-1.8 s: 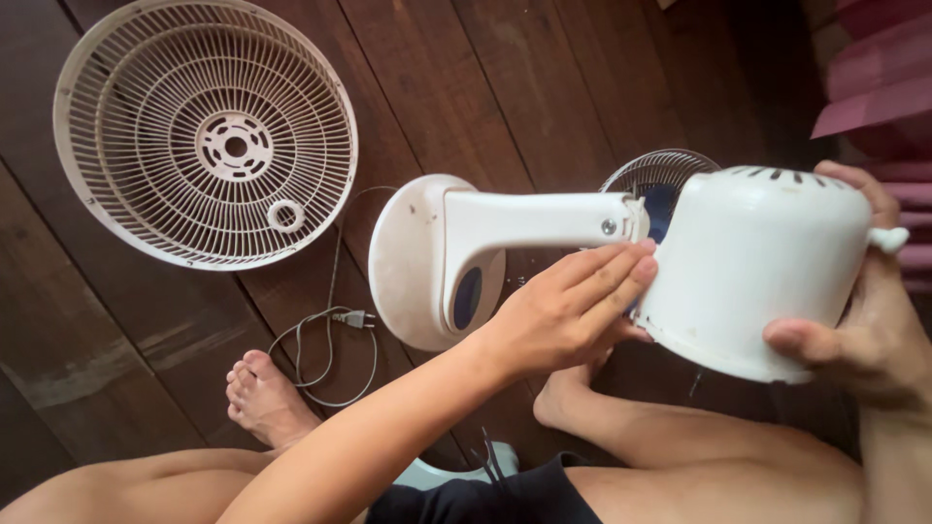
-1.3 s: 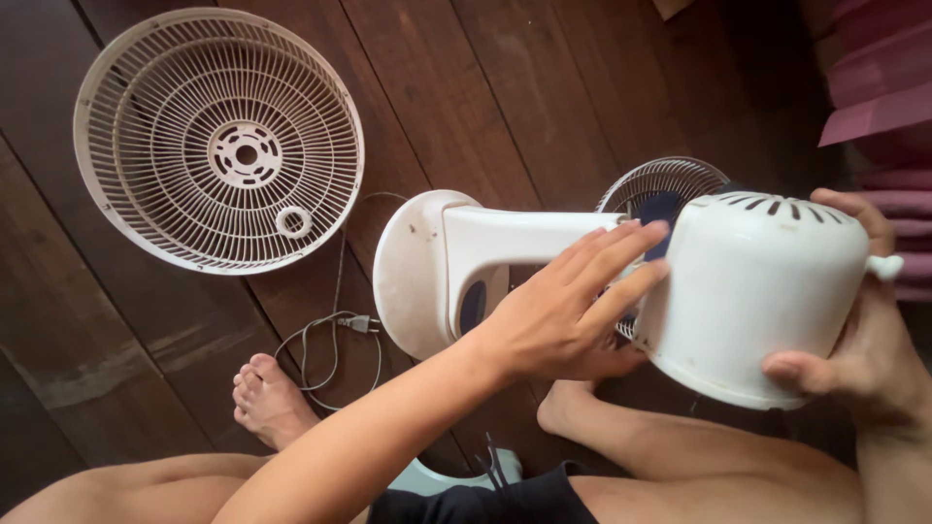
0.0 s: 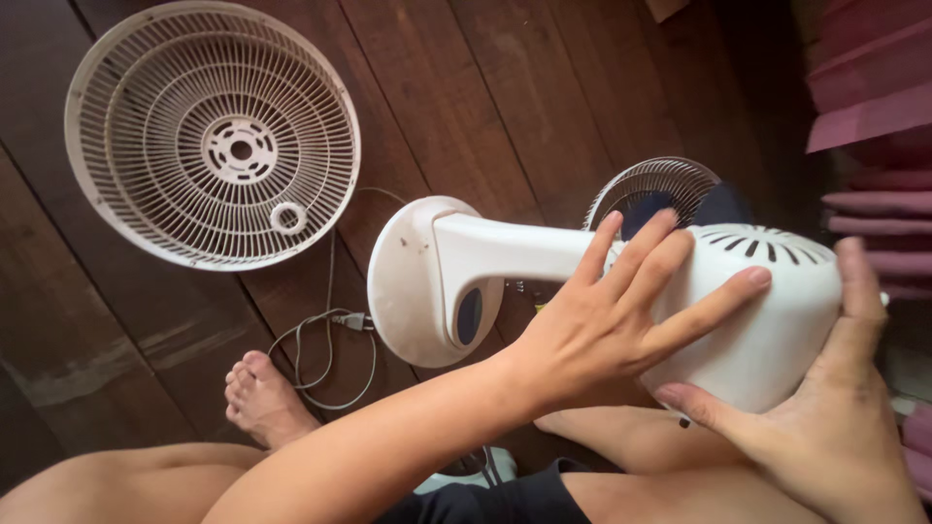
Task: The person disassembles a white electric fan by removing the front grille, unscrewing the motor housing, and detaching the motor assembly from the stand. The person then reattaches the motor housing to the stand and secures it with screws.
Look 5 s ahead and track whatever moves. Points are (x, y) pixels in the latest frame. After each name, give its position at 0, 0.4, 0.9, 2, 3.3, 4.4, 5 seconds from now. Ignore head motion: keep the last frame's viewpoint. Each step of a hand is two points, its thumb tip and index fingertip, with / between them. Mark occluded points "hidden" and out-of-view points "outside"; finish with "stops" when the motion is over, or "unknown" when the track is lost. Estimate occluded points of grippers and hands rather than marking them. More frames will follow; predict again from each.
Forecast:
white fan body with motor housing and stand: (706, 306) (707, 312) (712, 313) (703, 301) (701, 311) (642, 309) (499, 282)
left hand: (698, 385)/(762, 273) (696, 358)/(776, 285) (671, 330)/(772, 310) (663, 306)/(753, 322) (659, 322)/(752, 325) (574, 366)/(682, 270) (485, 318)/(511, 193)
right hand: (676, 393)/(867, 249) (675, 389)/(833, 248) (686, 380)/(851, 258) (851, 304)/(770, 253) (832, 357)/(817, 258) (616, 380)/(719, 271) (601, 327)/(668, 176)

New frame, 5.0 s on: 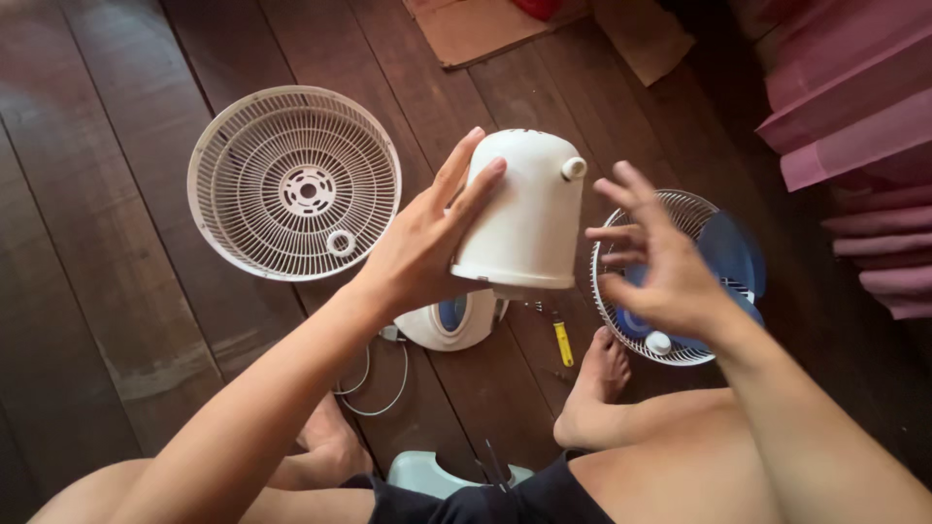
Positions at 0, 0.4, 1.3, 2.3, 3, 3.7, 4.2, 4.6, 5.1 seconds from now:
white fan body with motor housing and stand: (502, 240) (501, 228) (405, 271) (386, 304) (506, 234) (504, 234) (509, 232) (518, 238) (609, 265)
left hand: (497, 283)/(501, 161) (456, 275)/(478, 138) (417, 280)/(341, 145) (406, 332)/(320, 184) (457, 309)/(455, 144) (479, 274)/(452, 155) (443, 274)/(434, 235) (483, 285)/(480, 259) (553, 301)/(546, 252)
right hand: (591, 283)/(626, 160) (519, 278)/(588, 143) (424, 328)/(463, 191) (414, 335)/(420, 255) (506, 258)/(588, 170) (506, 273)/(574, 174) (603, 209)/(618, 119) (536, 245)/(576, 140) (670, 273)/(689, 194)

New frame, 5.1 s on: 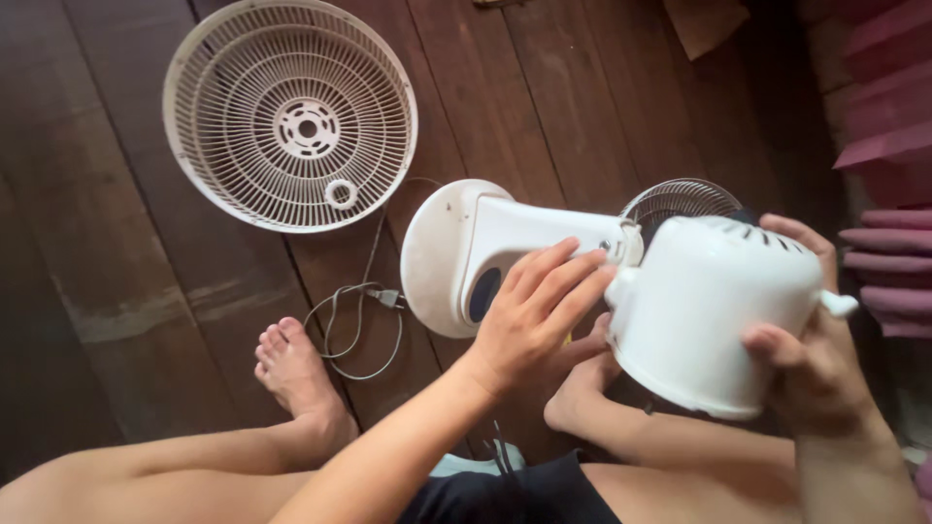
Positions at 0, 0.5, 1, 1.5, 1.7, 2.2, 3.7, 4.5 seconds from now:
white fan body with motor housing and stand: (670, 303) (679, 304) (695, 311) (643, 268) (623, 249) (533, 196) (527, 218) (533, 230)
left hand: (595, 332)/(600, 281) (601, 335)/(628, 293) (642, 363)/(643, 276) (679, 253)/(690, 98) (657, 214)/(624, 85) (545, 139)/(482, 45) (559, 216)/(479, 84) (545, 218)/(467, 82)
right hand: (749, 329)/(772, 228) (757, 354)/(779, 237) (759, 360)/(760, 222) (836, 182)/(793, 168) (697, 225)/(675, 233) (525, 248)/(581, 238) (552, 231)/(589, 248) (551, 252)/(636, 195)

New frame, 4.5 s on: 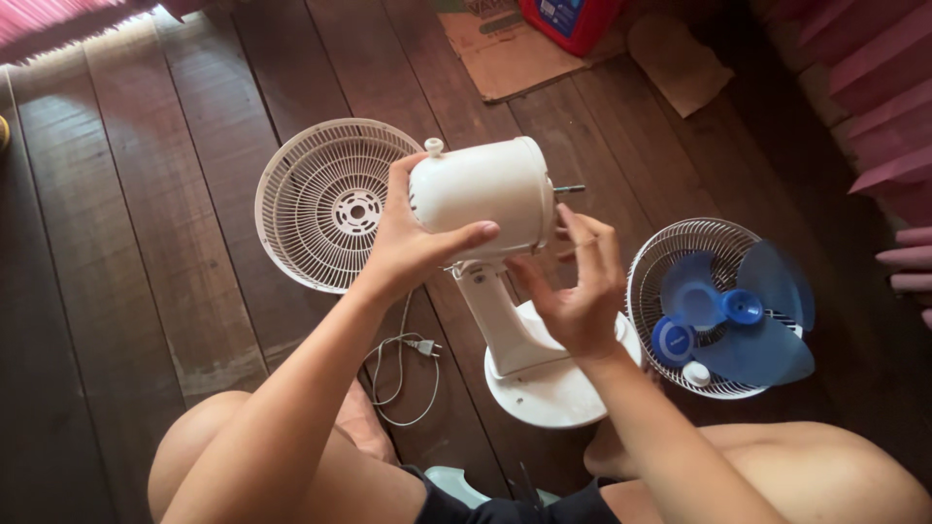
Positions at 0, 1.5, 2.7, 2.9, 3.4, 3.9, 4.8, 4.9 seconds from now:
white fan body with motor housing and stand: (492, 245) (484, 280) (488, 262) (484, 267) (473, 252) (479, 247) (474, 248) (477, 255)
small metal screw: hidden hidden hidden hidden (571, 321) (572, 320) (568, 288) (571, 241)
left hand: (493, 231)/(436, 155) (465, 301)/(458, 181) (497, 248)/(444, 142) (491, 254)/(444, 143) (462, 259)/(422, 143) (473, 280)/(430, 146) (469, 271)/(427, 148) (474, 270)/(433, 146)
right hand: (510, 261)/(560, 209) (542, 268)/(512, 265) (541, 271)/(525, 255) (573, 265)/(567, 250) (592, 333)/(593, 324) (573, 324)/(574, 318) (561, 286)/(569, 287) (568, 244)/(570, 239)

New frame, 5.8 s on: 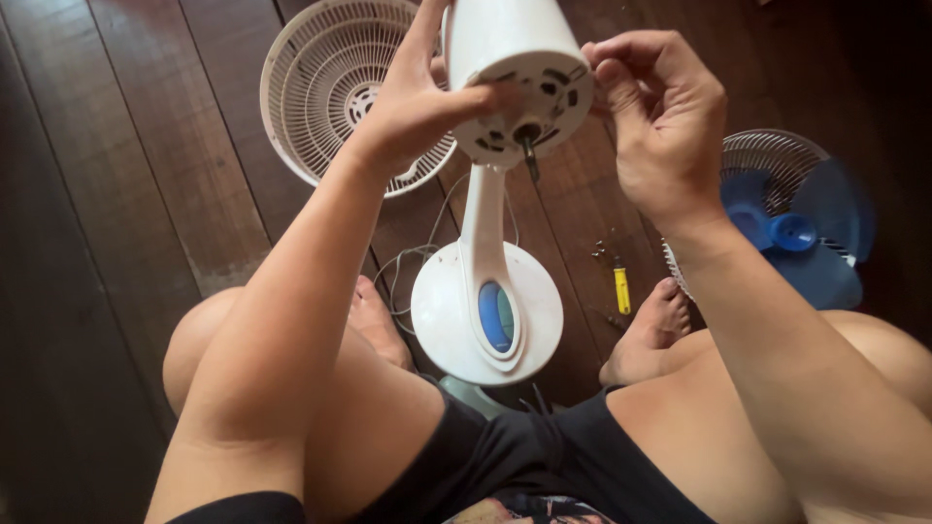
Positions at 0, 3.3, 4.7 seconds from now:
right hand: (603, 66)/(597, 57) (641, 77)/(638, 97) (635, 75)/(633, 88)

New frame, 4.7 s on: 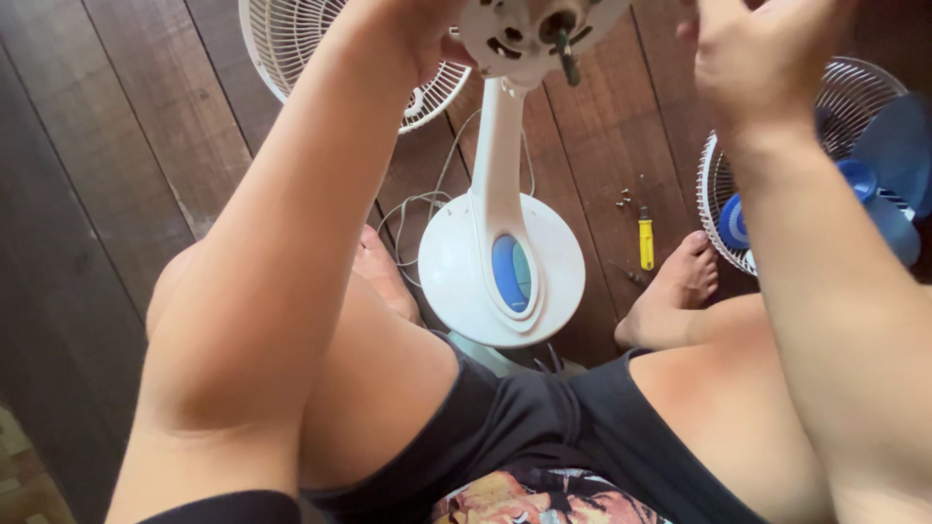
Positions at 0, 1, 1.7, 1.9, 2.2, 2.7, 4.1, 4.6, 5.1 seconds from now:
white fan body with motor housing and stand: (521, 58) outside (518, 39) (528, 47) (524, 47) (513, 45) (518, 47) stops
right hand: outside/(694, 3) (496, 164)/(503, 162) (581, 57)/(585, 59) outside outside outside outside outside outside

